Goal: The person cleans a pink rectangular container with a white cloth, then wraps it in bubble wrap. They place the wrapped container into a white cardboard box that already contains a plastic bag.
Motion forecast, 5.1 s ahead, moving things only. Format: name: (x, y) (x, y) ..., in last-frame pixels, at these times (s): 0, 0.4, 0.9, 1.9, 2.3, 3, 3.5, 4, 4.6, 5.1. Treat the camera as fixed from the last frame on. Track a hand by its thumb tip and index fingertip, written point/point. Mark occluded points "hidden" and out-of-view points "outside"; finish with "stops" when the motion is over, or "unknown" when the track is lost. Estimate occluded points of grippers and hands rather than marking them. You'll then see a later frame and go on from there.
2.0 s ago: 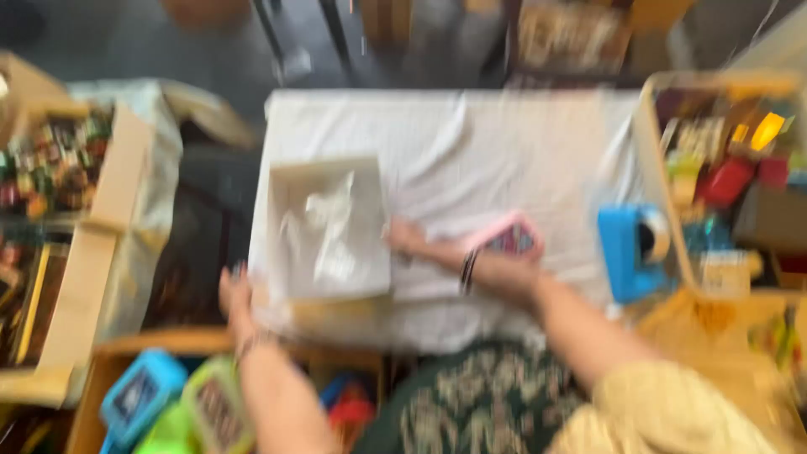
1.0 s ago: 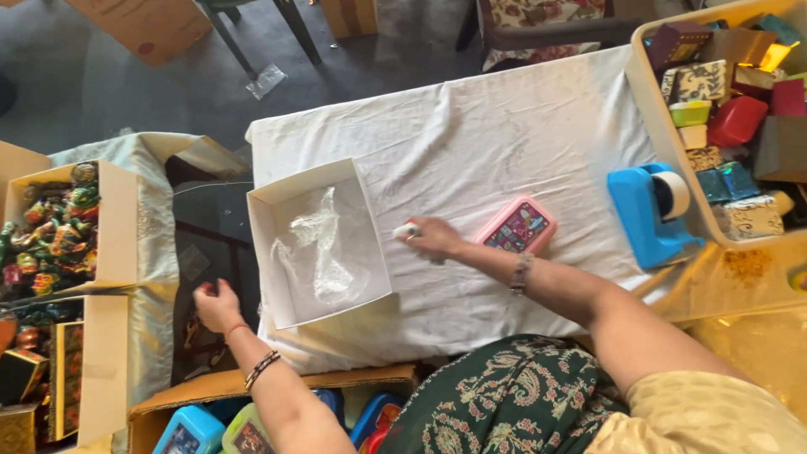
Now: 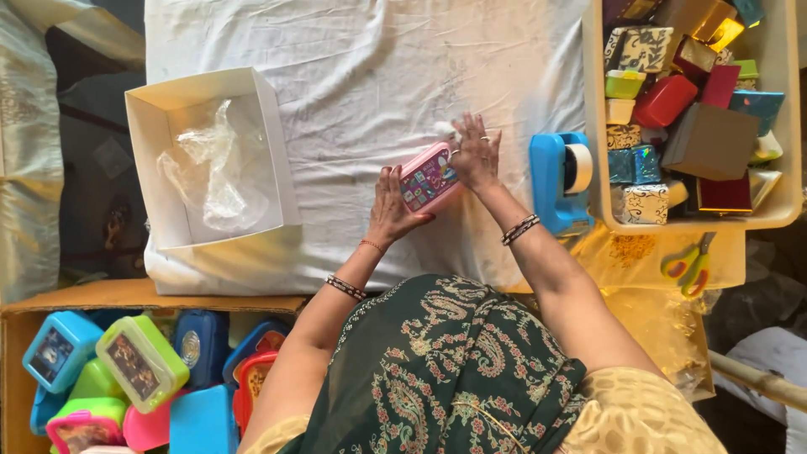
pink rectangular container: (427, 180) (438, 171) (421, 184) (442, 178) (455, 176) (463, 180) (456, 187) (418, 144) (466, 161) (454, 192)
white cleaning cloth: (455, 145) (415, 192) (441, 147) (479, 127) (478, 111) (487, 109) (503, 131) (470, 187) (408, 191) (470, 139)
left hand: (432, 219)/(397, 164) (421, 209)/(397, 161) (433, 211)/(399, 166) (433, 188)/(421, 156) (428, 180)/(424, 153) (464, 184)/(446, 158) (459, 190)/(443, 162) (389, 145)/(359, 116) (434, 191)/(423, 152) (444, 215)/(430, 167)
right hand: (448, 140)/(454, 120) (413, 215)/(406, 189) (438, 164)/(438, 141) (498, 132)/(475, 134) (505, 110)/(474, 112) (515, 121)/(477, 119) (504, 152)/(485, 134) (482, 166)/(472, 145) (426, 206)/(428, 174) (489, 131)/(476, 130)

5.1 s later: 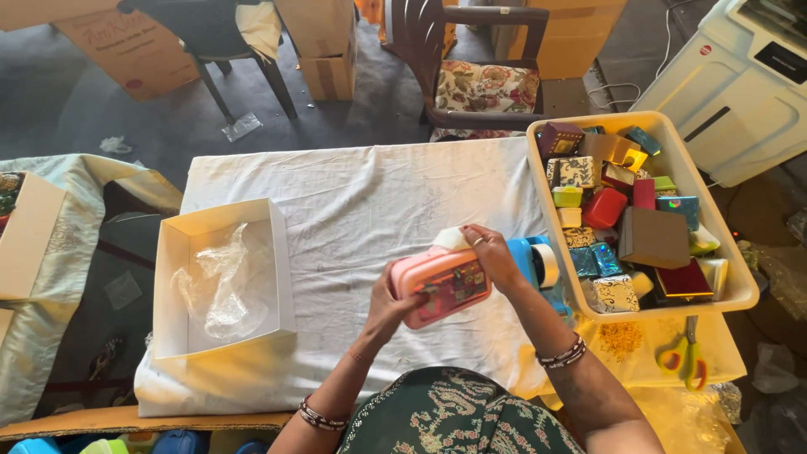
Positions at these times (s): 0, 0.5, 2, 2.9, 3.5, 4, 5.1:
pink rectangular container: (441, 284) (435, 266) (413, 257) (407, 273) (410, 268) (399, 280) (405, 282)
white cleaning cloth: (451, 238) (466, 226) (374, 275) (402, 229) (418, 231) (389, 251) (394, 252)
left hand: (432, 299)/(418, 260) (405, 266)/(394, 246) (410, 295)/(390, 262) (419, 308)/(382, 262) (422, 302)/(385, 258) (383, 292)/(348, 250) (383, 307)/(341, 267)
right hand: (466, 231)/(456, 232) (490, 227)/(465, 227) (388, 280)/(382, 255) (396, 243)/(397, 220) (421, 248)/(427, 220) (398, 274)/(391, 249) (401, 272)/(395, 247)

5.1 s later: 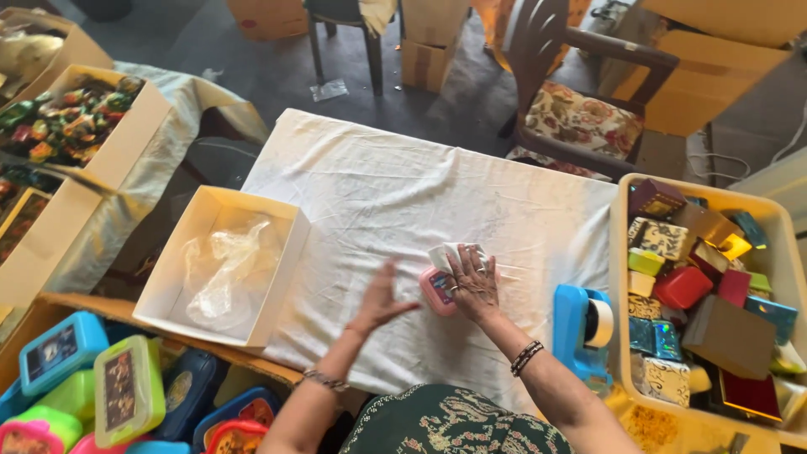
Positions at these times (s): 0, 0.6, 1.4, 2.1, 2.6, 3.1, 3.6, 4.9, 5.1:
pink rectangular container: (448, 288) (458, 277) (450, 280) (460, 278) (459, 276) (463, 300) (468, 290) (474, 285) (479, 283)
white cleaning cloth: (446, 256) (443, 257) (457, 245) (437, 260) (481, 263) (472, 277) (486, 273) (496, 271) (506, 269)
left hand: (420, 304)/(393, 254) (453, 314)/(431, 263) (448, 316)/(425, 262) (448, 318)/(429, 268) (452, 317)/(432, 260) (462, 290)/(443, 276) (446, 300)/(432, 252) (457, 312)/(454, 251) (470, 285)/(444, 250)
right hand: (447, 277)/(449, 251) (449, 271)/(448, 248) (453, 257)/(454, 233) (442, 268)/(445, 245) (482, 275)/(499, 259) (478, 288)/(486, 275) (494, 293)/(485, 269) (498, 287)/(517, 270) (510, 285)/(520, 269)

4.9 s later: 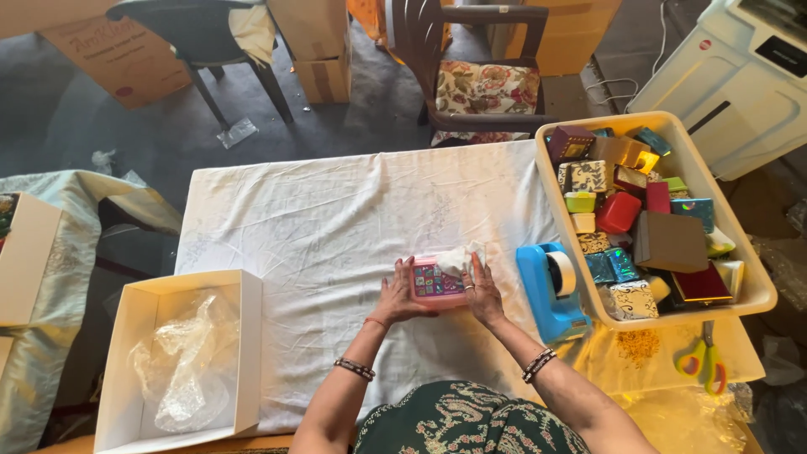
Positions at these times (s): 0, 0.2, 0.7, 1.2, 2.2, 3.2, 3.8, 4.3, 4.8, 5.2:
white cleaning cloth: (456, 260) (464, 254) (403, 289) (449, 257) (479, 257) (389, 271) (389, 289) (438, 256) (412, 276) (455, 271)
left hand: (435, 312)/(411, 255) (437, 282)/(401, 257) (426, 303)/(422, 284) (440, 309)/(411, 279) (439, 302)/(415, 280) (416, 295)/(415, 297) (412, 306)/(410, 305) (419, 304)/(403, 292) (432, 304)/(417, 279) (442, 316)/(413, 273)
right hand: (463, 275)/(475, 251) (473, 268)/(477, 249) (411, 292)/(405, 281) (462, 252)/(460, 251) (489, 253)/(468, 253) (397, 285)/(399, 261) (400, 300)/(399, 268) (446, 261)/(446, 248) (432, 281)/(430, 266) (466, 269)/(459, 262)

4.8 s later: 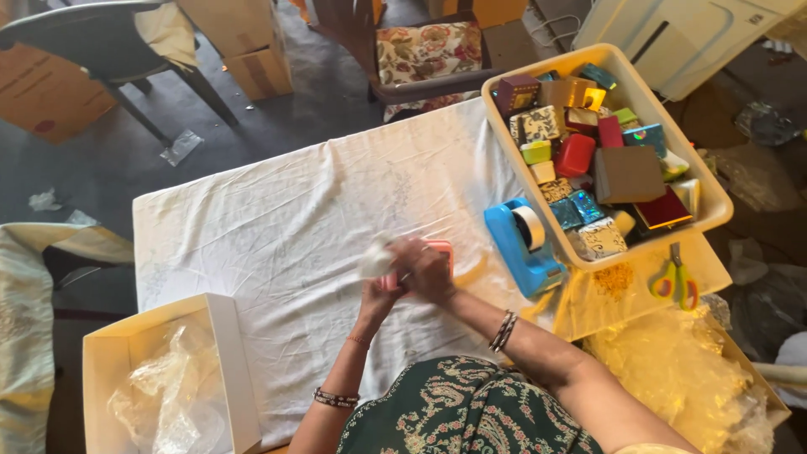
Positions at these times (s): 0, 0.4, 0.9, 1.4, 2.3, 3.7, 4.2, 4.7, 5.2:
pink rectangular container: (417, 265) (411, 272) (393, 259) (406, 262) (407, 257) (409, 259) (410, 263) (406, 265) (411, 269)
white cleaning cloth: (376, 261) (418, 246) (416, 232) (407, 230) (365, 287) (396, 276) (462, 239) stops
left hand: (406, 283)/(387, 261) (415, 294)/(378, 257) (392, 270)/(363, 252) (391, 263)/(373, 259) (382, 284)/(384, 276) (391, 281)/(377, 264) (393, 281)/(378, 264) (389, 279)/(377, 268) (399, 284)/(383, 283)
right hand: (397, 262)/(391, 247) (430, 242)/(423, 236) (436, 235)/(422, 236) (426, 240)/(416, 237) (377, 294)/(362, 270) (405, 293)/(392, 263) (464, 254)/(467, 226) (619, 289)/(618, 282) (628, 277)/(618, 266)

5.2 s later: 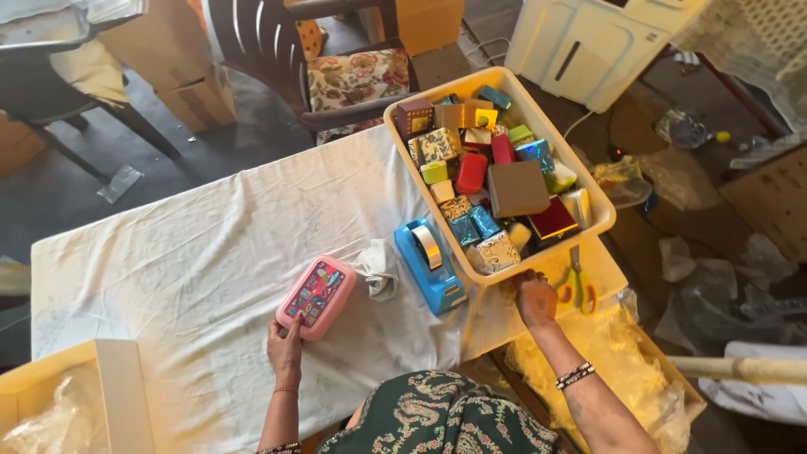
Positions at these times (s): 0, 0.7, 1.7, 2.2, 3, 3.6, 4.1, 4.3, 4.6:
pink rectangular container: (317, 296) (318, 294) (312, 296) (315, 292) (318, 297) (338, 303) (300, 286) (284, 274) (291, 265)
white cleaning cloth: (377, 267) (377, 267) (377, 267) (362, 266) (285, 262) (217, 321) (71, 305) stops
left hand: (301, 314)/(289, 313) (303, 314)/(281, 318) (298, 317)/(263, 304) (326, 325)/(285, 285) (333, 322)/(277, 298) (326, 307)/(323, 296) (287, 302)/(238, 264) (263, 294)/(229, 268) (278, 288)/(262, 279)
right hand: (524, 288)/(515, 277) (489, 294)/(484, 295) (358, 339)/(362, 343) (360, 287)/(349, 269) (321, 275)/(315, 255) (322, 297)/(307, 282) (326, 222)/(320, 235) (324, 233)/(313, 234) (313, 245)/(305, 242)

